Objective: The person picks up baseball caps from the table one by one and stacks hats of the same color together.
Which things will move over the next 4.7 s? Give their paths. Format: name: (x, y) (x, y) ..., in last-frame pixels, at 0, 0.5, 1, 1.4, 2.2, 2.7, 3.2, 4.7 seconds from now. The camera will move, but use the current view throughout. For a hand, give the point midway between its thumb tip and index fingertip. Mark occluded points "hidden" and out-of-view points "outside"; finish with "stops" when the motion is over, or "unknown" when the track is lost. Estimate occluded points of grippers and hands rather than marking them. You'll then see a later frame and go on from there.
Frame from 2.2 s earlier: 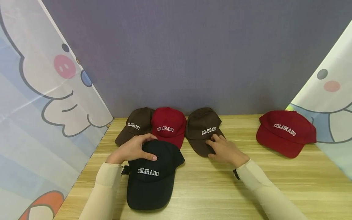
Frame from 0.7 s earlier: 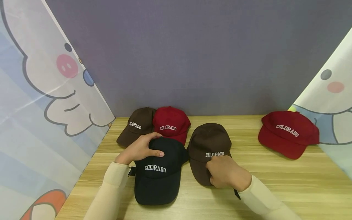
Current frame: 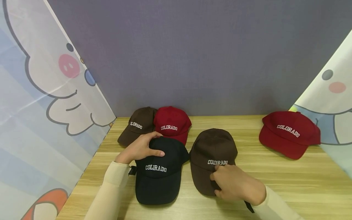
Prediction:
left hand: (162, 148) (162, 148) (162, 148) (162, 148) (162, 148) (149, 137) (129, 138) (118, 133)
right hand: (215, 193) (213, 190) (234, 141) (235, 146) (234, 156) stops

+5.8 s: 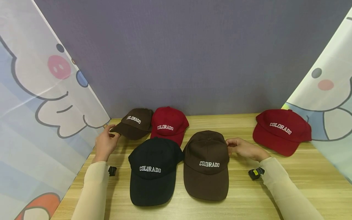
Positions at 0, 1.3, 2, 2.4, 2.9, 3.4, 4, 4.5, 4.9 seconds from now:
brown Colorado cap: (134, 123) (133, 125) (133, 124) (131, 122) (128, 119) (126, 115) (126, 114) (126, 110) (129, 109)
left hand: (113, 130) (111, 134) (109, 133) (106, 131) (102, 129) (100, 128) (99, 127) (100, 124) (103, 123)

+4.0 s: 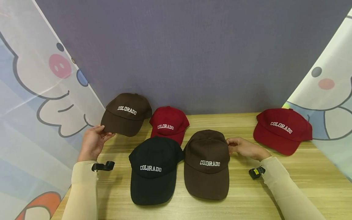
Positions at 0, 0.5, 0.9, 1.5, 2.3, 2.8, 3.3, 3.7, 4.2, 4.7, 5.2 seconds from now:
brown Colorado cap: (127, 114) (127, 109) (129, 108) (133, 107) (142, 110) (147, 110) (151, 109) (155, 111) (165, 114) (169, 115) (174, 117)
left hand: (99, 127) (101, 123) (103, 122) (107, 121) (116, 123) (121, 123) (125, 124) (129, 126) (140, 129) (144, 130) (148, 132)

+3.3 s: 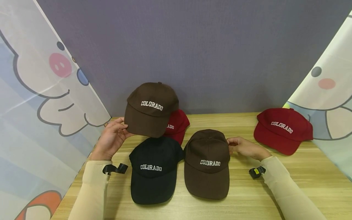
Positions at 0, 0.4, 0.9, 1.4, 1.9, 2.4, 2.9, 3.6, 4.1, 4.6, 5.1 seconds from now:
brown Colorado cap: (151, 109) (155, 110) (166, 114) (170, 115) (174, 116) (180, 120) (184, 122) (195, 129) (196, 128) (199, 132) (202, 135)
left hand: (126, 124) (130, 125) (141, 128) (145, 129) (149, 131) (154, 133) (158, 136) (170, 143) (171, 144) (176, 147) (180, 149)

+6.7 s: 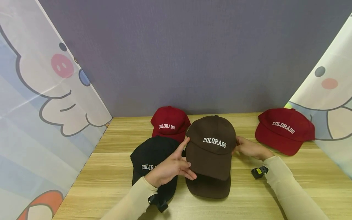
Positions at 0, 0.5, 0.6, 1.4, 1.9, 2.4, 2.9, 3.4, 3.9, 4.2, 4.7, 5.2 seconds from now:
black Colorado cap: (154, 164) (154, 164) (154, 164) (154, 164) (154, 164) (154, 164) (154, 164) (154, 164) (151, 169) (149, 170) stops
brown Colorado cap: (208, 188) (208, 188) (208, 188) (208, 188) (208, 188) (208, 188) (208, 188) (209, 195) (204, 197) (200, 197) stops
brown Colorado cap: (211, 146) (211, 149) (211, 150) (211, 154) (210, 157) (210, 158) (210, 159) (209, 160) (204, 162) (202, 162) stops
left hand: (190, 153) (192, 158) (192, 159) (194, 162) (194, 165) (195, 167) (195, 168) (194, 167) (194, 167) (193, 159) stops
right hand: (230, 147) (231, 143) (231, 143) (232, 143) (230, 143) (229, 145) (228, 146) (225, 147) (221, 148) stops

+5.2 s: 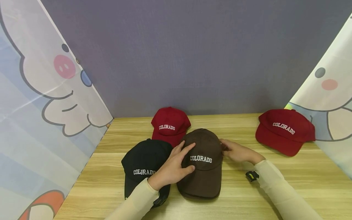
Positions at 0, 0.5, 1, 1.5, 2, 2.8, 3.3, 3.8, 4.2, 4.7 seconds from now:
red Colorado cap: (284, 131) (284, 131) (284, 131) (284, 130) (282, 132) (265, 138) (258, 145) (254, 153) (249, 157) (247, 158)
right hand: (219, 149) (227, 143) (255, 131) (270, 136) (266, 141) (252, 152) (247, 164) (246, 178) (244, 186) (243, 187)

